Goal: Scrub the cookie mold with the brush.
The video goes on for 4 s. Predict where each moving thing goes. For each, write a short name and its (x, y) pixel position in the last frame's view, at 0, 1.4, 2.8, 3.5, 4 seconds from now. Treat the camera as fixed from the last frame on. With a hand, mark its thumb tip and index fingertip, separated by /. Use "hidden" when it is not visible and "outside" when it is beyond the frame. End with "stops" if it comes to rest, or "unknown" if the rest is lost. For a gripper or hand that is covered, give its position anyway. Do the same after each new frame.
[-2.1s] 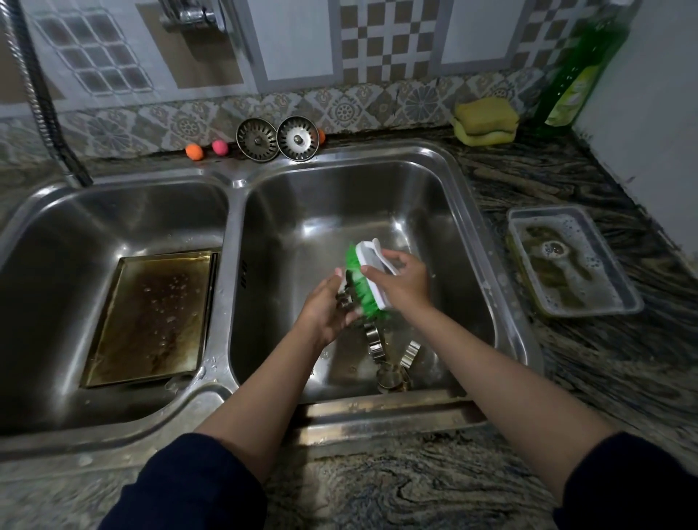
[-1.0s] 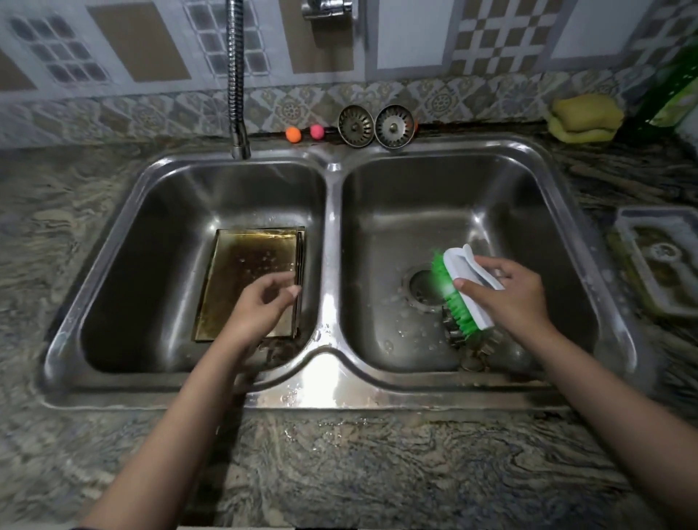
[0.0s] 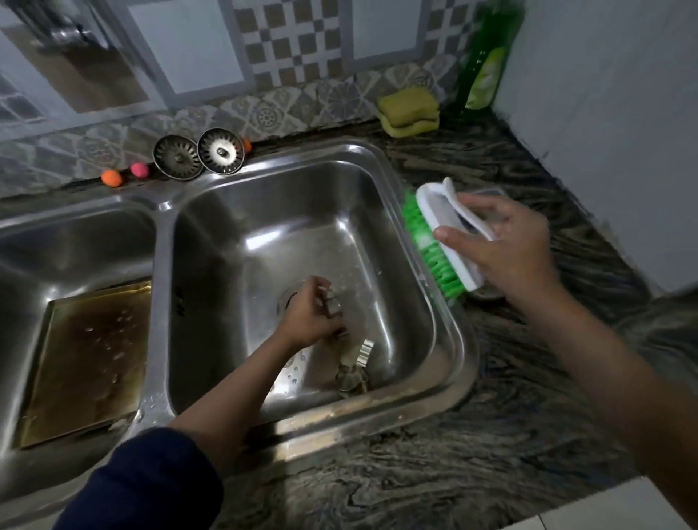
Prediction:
green and white scrub brush: (442, 238) (305, 272) (313, 304) (293, 302) (311, 297)
lobed metal cookie cutter: (332, 307) (294, 305) (279, 297) (275, 311) (157, 346)
left hand: (339, 323)/(330, 292) (298, 305)/(291, 281) (285, 293)/(282, 273) (276, 291)/(270, 275) (149, 337)/(154, 310)
right hand: (435, 229)/(456, 196) (300, 263)/(317, 246) (311, 279)/(328, 279) (288, 296)/(306, 273) (304, 287)/(323, 268)

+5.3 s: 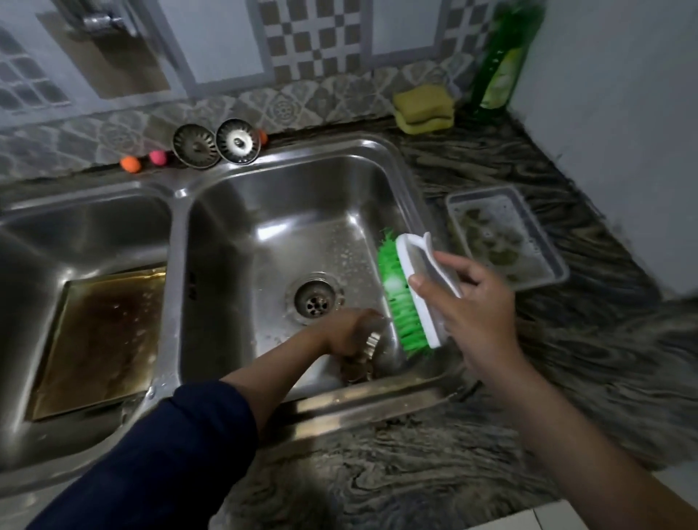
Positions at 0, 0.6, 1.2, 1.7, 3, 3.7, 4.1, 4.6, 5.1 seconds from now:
green and white scrub brush: (412, 291) (514, 210) (447, 220) (334, 275) (309, 292) (321, 290) (311, 320) (328, 311) (393, 281)
fluted metal cookie cutter: (370, 346) (380, 281) (357, 281) (308, 298) (290, 306) (270, 311) (115, 390) hidden hidden
left hand: (363, 343)/(373, 324) (391, 286)/(385, 257) (356, 274)/(357, 259) (305, 294)/(314, 285) (289, 280)/(298, 276) (259, 295)/(270, 290) (130, 380)/(132, 357) (152, 326)/(161, 312) (347, 375)/(366, 347)
right hand: (411, 278)/(432, 254) (503, 195)/(530, 172) (437, 212)/(461, 180) (324, 270)/(341, 249) (310, 283)/(327, 264) (309, 285)/(330, 260) (297, 316)/(317, 288) (317, 304)/(334, 277) (390, 264)/(414, 248)

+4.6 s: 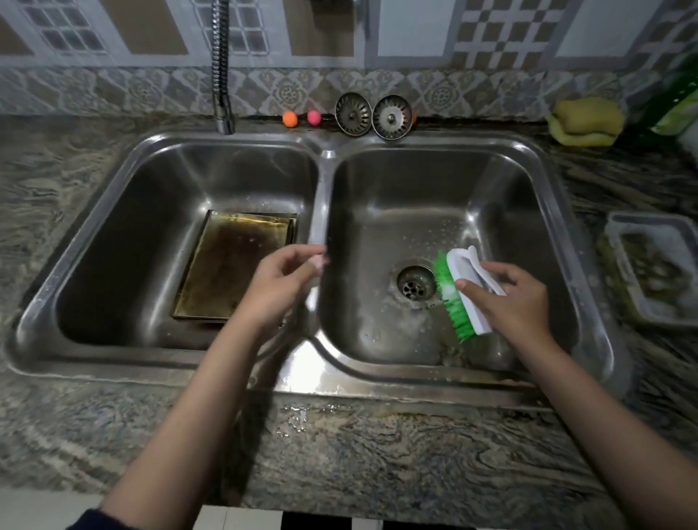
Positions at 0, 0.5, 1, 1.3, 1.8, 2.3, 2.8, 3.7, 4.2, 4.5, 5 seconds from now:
green and white scrub brush: (464, 292) (561, 278) (641, 259) outside outside (677, 247) (505, 260) (467, 244) (483, 247) (466, 270) (457, 271)
angular metal cookie cutter: (452, 357) (452, 357) (456, 342) (473, 338) (486, 336) (500, 298) (447, 286) (430, 282) (430, 281) (417, 267) (414, 279)
left hand: (319, 260)/(327, 250) (449, 359)/(467, 339) (445, 345)/(466, 342) (452, 337)/(468, 317) (477, 352)/(496, 334) (504, 296)/(517, 290) (460, 262)/(472, 256) (438, 278)/(447, 261) (433, 287)/(414, 259) (416, 262)/(400, 249) (417, 268)/(421, 261)
right hand: (456, 282)/(476, 262) (554, 261)/(577, 253) (633, 246)/(656, 237) outside (687, 232)/outside (645, 242)/(684, 222) (480, 253)/(501, 236) (453, 233)/(472, 222) (472, 234)/(492, 223) (467, 249)/(475, 251) (449, 252)/(463, 250)

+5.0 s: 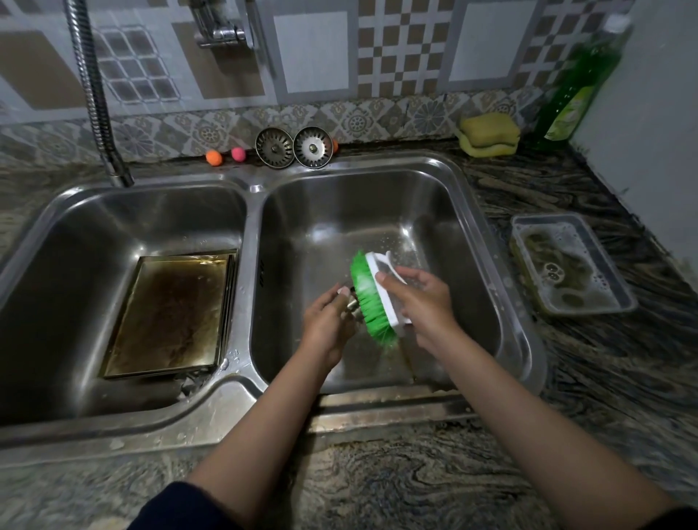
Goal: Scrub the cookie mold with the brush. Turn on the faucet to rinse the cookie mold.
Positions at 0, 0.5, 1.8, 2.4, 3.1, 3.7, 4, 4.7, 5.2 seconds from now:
green and white scrub brush: (376, 295) (359, 285) (360, 316) (485, 360) (672, 483) (593, 415) hidden hidden hidden
flexible chrome faucet hose: (89, 87) (89, 87) (89, 87) (89, 87) (89, 87) (89, 87) outside outside (55, 9)
chrome faucet lever: (249, 24) (249, 24) (249, 24) (249, 24) (249, 24) (249, 24) (241, 13) (240, 39) (220, 34)
left hand: (351, 292)/(355, 284) (349, 285)/(358, 271) (224, 322)/(220, 302) (282, 332)/(252, 289) (258, 376)/(243, 338) (101, 242)/(96, 212) (103, 166)/(93, 143) (116, 149)/(111, 134) (112, 247)/(116, 224)
right hand: (375, 275)/(391, 270) (359, 270)/(374, 254) (359, 301)/(379, 282) (467, 331)/(489, 305) (526, 373)/(580, 339) (213, 179)/(232, 130) (194, 56)/(210, 19) (218, 55)/(224, 50) (180, 229)/(177, 214)

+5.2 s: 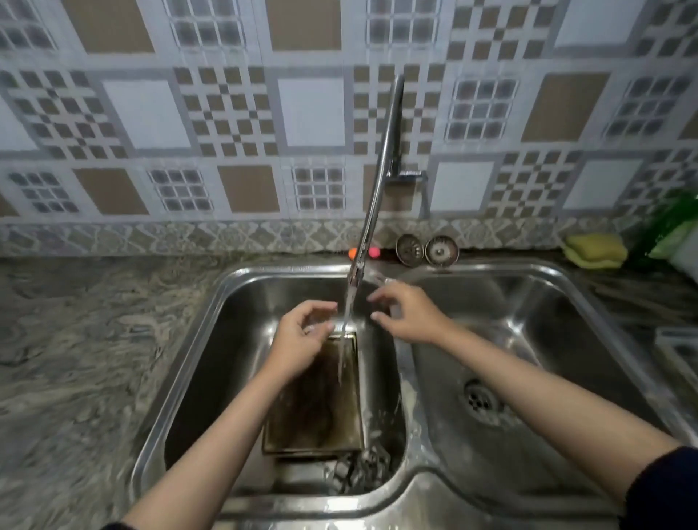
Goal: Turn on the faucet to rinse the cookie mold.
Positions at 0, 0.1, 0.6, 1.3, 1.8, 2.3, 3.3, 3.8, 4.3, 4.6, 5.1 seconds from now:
rounded metal cookie cutter: hidden hidden hidden (336, 349) (347, 334) (322, 339) (360, 322) (339, 327) (330, 322) (345, 319) (351, 327)
left hand: (331, 327)/(337, 309) (323, 367)/(330, 351) (314, 416)/(315, 406) (326, 336)/(336, 345) (339, 331)/(340, 320) (311, 334)/(309, 323) (354, 314)/(355, 303) (331, 315)/(330, 307) (316, 308)/(318, 304) (331, 309)/(335, 303) (336, 318)/(342, 315)
right hand: (375, 315)/(370, 301) (361, 374)/(354, 363) (351, 455)/(334, 454) (353, 360)/(353, 351) (354, 341)/(350, 327) (331, 338)/(327, 322) (373, 322)/(369, 308) (354, 327)/(352, 308) (345, 335)/(343, 307) (359, 327)/(357, 298) (363, 329)/(355, 304)

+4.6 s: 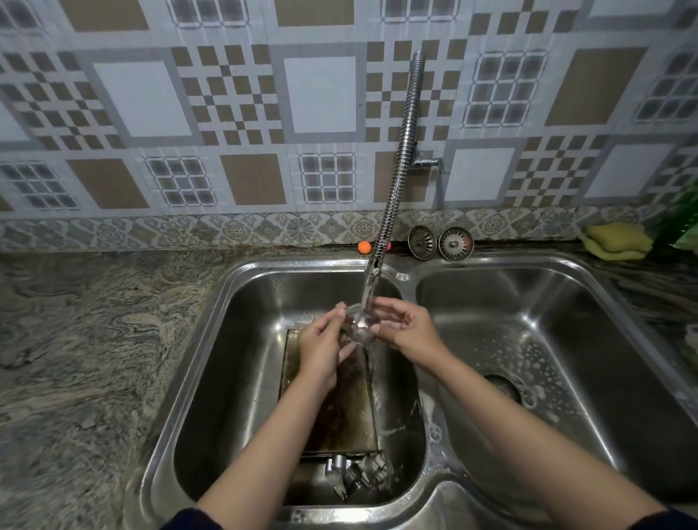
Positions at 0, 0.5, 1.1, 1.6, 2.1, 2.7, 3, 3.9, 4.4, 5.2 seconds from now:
rounded metal cookie cutter: (360, 325) (367, 333) (366, 319) (479, 416) (474, 453) stops
angular metal cookie cutter: hidden hidden hidden hidden hidden (375, 369) (370, 338) (354, 325) (365, 321) (344, 316)
left hand: (343, 312)/(347, 305) (348, 322)/(354, 318) (340, 314)/(348, 307) (376, 470)/(379, 470) (375, 454)/(379, 456) (355, 370)/(365, 360) (355, 343)/(359, 331) (343, 310)/(340, 320) (359, 314)/(358, 310) (329, 309)/(331, 302)
right hand: (373, 331)/(370, 300) (377, 333)/(369, 307) (379, 310)/(373, 291) (491, 404)/(479, 395) (474, 433)/(464, 415) (409, 356)/(399, 345) (380, 335)/(372, 322) (363, 322)/(362, 307) (380, 319)/(376, 301) (362, 316)/(357, 305)

